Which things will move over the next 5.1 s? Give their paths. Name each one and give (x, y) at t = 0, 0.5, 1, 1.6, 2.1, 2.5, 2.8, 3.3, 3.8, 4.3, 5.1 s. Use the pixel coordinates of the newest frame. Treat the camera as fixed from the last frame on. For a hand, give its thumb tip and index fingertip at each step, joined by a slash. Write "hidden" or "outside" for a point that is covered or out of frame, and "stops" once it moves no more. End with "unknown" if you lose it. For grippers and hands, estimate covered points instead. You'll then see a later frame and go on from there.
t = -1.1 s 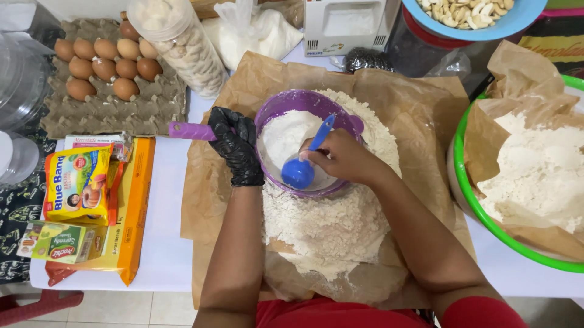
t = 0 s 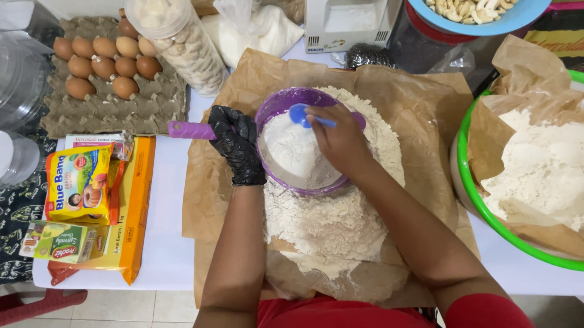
blue plastic measuring spoon: (308, 117) (324, 120) (329, 117) (335, 151) (314, 139) (312, 132) (319, 125) (303, 143) (300, 133) (309, 134) (304, 138)
right hand: (309, 118)/(306, 116) (326, 122)/(324, 116) (325, 123)/(318, 114) (331, 149)/(331, 156) (306, 138)/(297, 137) (313, 131)/(305, 128) (323, 118)/(315, 126) (303, 140)/(297, 145) (300, 136)/(297, 137) (311, 132)/(307, 140) (304, 141)/(300, 146)

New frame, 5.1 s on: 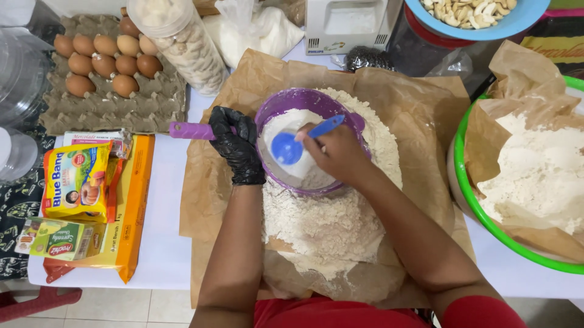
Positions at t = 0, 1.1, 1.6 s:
blue plastic measuring spoon: (303, 138) (329, 137) (318, 121)
right hand: (303, 141)/(299, 146) (328, 133)/(323, 136) (318, 121)/(317, 125)

